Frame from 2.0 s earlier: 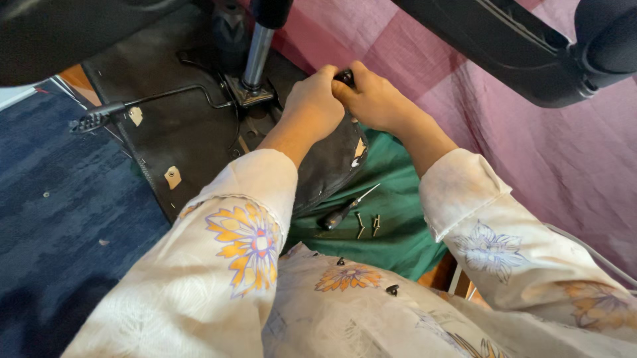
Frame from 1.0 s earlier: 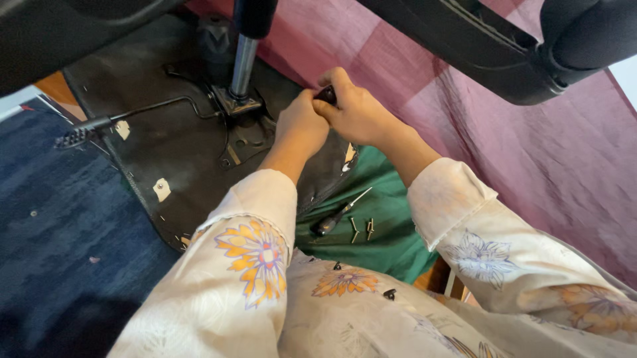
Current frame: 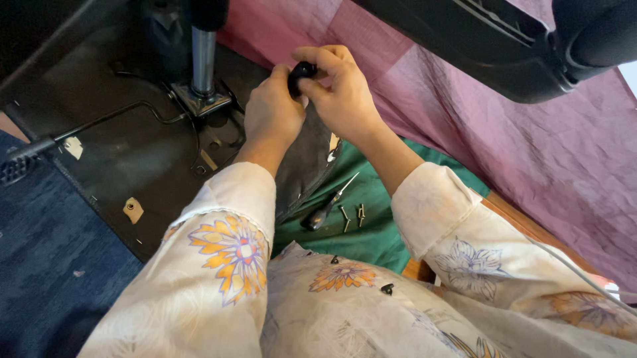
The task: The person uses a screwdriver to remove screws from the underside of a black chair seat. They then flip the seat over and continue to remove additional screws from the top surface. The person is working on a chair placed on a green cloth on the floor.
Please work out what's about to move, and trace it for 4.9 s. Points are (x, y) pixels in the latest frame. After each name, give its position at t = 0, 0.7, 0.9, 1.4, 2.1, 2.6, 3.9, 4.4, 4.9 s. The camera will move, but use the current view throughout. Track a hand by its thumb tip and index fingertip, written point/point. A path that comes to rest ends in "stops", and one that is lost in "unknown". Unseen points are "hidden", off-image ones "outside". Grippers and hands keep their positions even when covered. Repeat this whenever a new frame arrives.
large screwdriver with dark blue handle: (301, 77) (302, 78) (303, 74) (305, 86) (297, 89) (289, 91) (288, 83) (297, 81) (290, 86)
left hand: (304, 97)/(292, 77) (312, 95)/(294, 75) (306, 97)/(291, 82) (308, 107)/(292, 91) (307, 106)/(292, 93) (292, 109)/(285, 96) (290, 102)/(281, 89) (302, 101)/(288, 82) (297, 97)/(285, 82)
right hand: (303, 84)/(298, 54) (304, 82)/(293, 62) (295, 78)/(301, 56) (301, 91)/(306, 68) (294, 90)/(308, 80) (289, 93)/(296, 79) (279, 97)/(290, 72) (285, 93)/(289, 71) (290, 95)/(283, 78)

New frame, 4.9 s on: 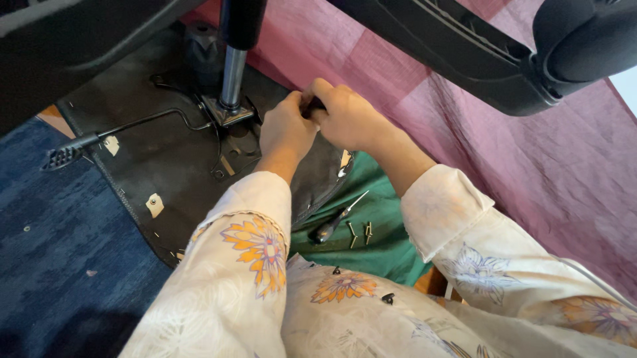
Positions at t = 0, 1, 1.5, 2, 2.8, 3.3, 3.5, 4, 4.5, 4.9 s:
large screwdriver with dark blue handle: (313, 105) (321, 107) (320, 108) (319, 110) (323, 104) (331, 108) (327, 110) (328, 103) (326, 111) (327, 112)
left hand: (318, 116)/(308, 102) (327, 120)/(315, 103) (325, 117)/(315, 105) (324, 120)/(315, 105) (324, 124)/(316, 113) (332, 122)/(322, 111) (333, 124)/(324, 111) (328, 120)/(320, 101) (331, 130)/(320, 109) (333, 125)/(320, 109)
right hand: (313, 113)/(307, 98) (320, 114)/(313, 94) (322, 119)/(322, 99) (322, 122)/(319, 104) (311, 110)/(328, 99) (331, 119)/(327, 102) (325, 104)/(335, 96) (331, 131)/(320, 113) (324, 108)/(334, 100) (329, 121)/(320, 103)

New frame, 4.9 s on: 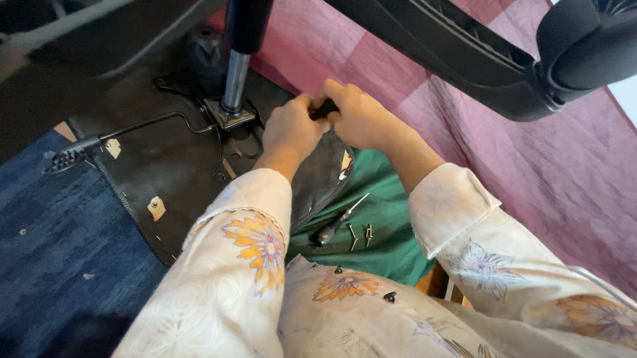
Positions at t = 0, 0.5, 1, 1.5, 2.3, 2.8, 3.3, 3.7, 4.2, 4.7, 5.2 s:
left hand: (330, 122)/(316, 106) (326, 121)/(315, 108) (326, 119)/(315, 101) (326, 124)/(313, 112) (313, 121)/(308, 106) (322, 121)/(313, 108) (321, 121)/(310, 110) (328, 117)/(317, 102) (331, 121)/(318, 108) (332, 126)/(314, 117) (321, 120)/(312, 113)
right hand: (326, 118)/(317, 100) (321, 117)/(315, 101) (319, 116)/(313, 102) (319, 110)/(325, 97) (329, 117)/(312, 99) (322, 117)/(310, 101) (316, 113)/(305, 99) (322, 111)/(319, 101) (314, 112)/(309, 96) (317, 111)/(320, 104) (317, 116)/(334, 106)

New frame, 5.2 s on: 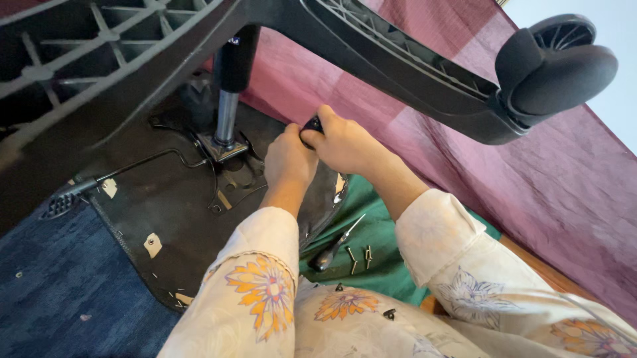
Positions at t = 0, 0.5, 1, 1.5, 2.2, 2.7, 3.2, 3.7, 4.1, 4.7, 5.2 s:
left hand: (311, 138)/(302, 132) (317, 147)/(304, 141) (317, 140)/(301, 132) (318, 139)/(307, 131) (319, 143)/(307, 132) (321, 143)/(308, 134) (321, 143)/(309, 133) (321, 145)/(308, 134) (318, 145)/(305, 131) (283, 153)/(286, 131) (309, 140)/(298, 127)
right hand: (306, 135)/(322, 124) (299, 132)/(312, 130) (308, 129)/(321, 124) (306, 128)/(314, 115) (308, 128)/(317, 119) (310, 127)/(324, 124) (307, 130)/(322, 126) (311, 124)/(327, 123) (312, 141)/(306, 125) (317, 135)/(315, 119) (304, 128)/(309, 104)

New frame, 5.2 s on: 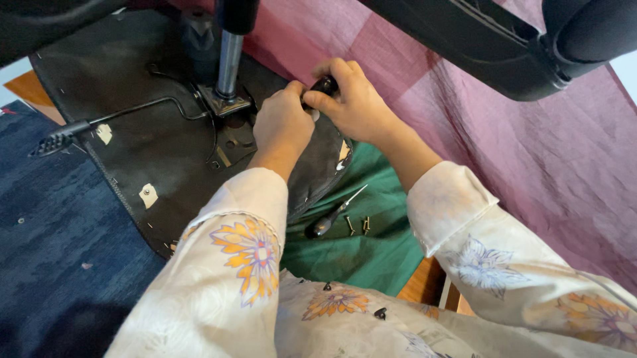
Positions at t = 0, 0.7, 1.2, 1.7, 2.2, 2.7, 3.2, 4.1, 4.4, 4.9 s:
large screwdriver with dark blue handle: (321, 89) (309, 86) (310, 87) (313, 84) (313, 87) (318, 87) (316, 89) (315, 89) (312, 93) (318, 89)
left hand: (314, 112)/(304, 97) (315, 103)/(303, 90) (315, 101)/(302, 90) (317, 106)/(306, 86) (319, 108)/(304, 87) (322, 106)/(311, 89) (324, 106)/(310, 83) (317, 106)/(307, 86) (313, 107)/(307, 81) (282, 120)/(289, 91)
right hand: (310, 98)/(318, 71) (309, 94)/(311, 67) (309, 94)/(309, 68) (315, 86)/(315, 63) (320, 91)/(317, 67) (322, 87)/(323, 66) (319, 88)/(322, 73) (316, 96)/(310, 73) (323, 101)/(313, 78) (334, 87)/(332, 62)

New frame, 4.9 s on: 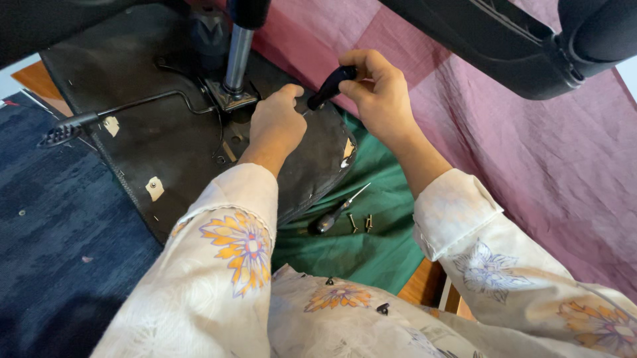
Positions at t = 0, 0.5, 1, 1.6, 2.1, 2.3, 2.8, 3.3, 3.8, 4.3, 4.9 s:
large screwdriver with dark blue handle: (327, 88) (327, 89) (328, 87) (330, 86) (329, 86) (328, 87) (335, 91) (337, 80) (333, 90) (328, 83) (336, 108)
small metal screw: hidden hidden hidden hidden hidden hidden hidden (296, 124) (288, 134) hidden hidden
left hand: (290, 118)/(298, 89) (301, 118)/(313, 91) (305, 115)/(315, 91) (305, 114)/(314, 88) (307, 112)/(313, 88) (304, 115)/(311, 88) (306, 119)/(314, 96) (282, 126)/(288, 106) (282, 138)/(285, 118) (271, 143)/(279, 135) (247, 167)/(251, 151)
right hand: (344, 87)/(343, 62) (343, 86)/(342, 62) (343, 85)/(343, 60) (345, 85)/(345, 61) (345, 84)/(344, 60) (345, 85)/(344, 60) (352, 89)/(353, 63) (360, 75)/(362, 52) (355, 86)/(359, 64) (363, 71)/(369, 48) (390, 81)/(389, 75)

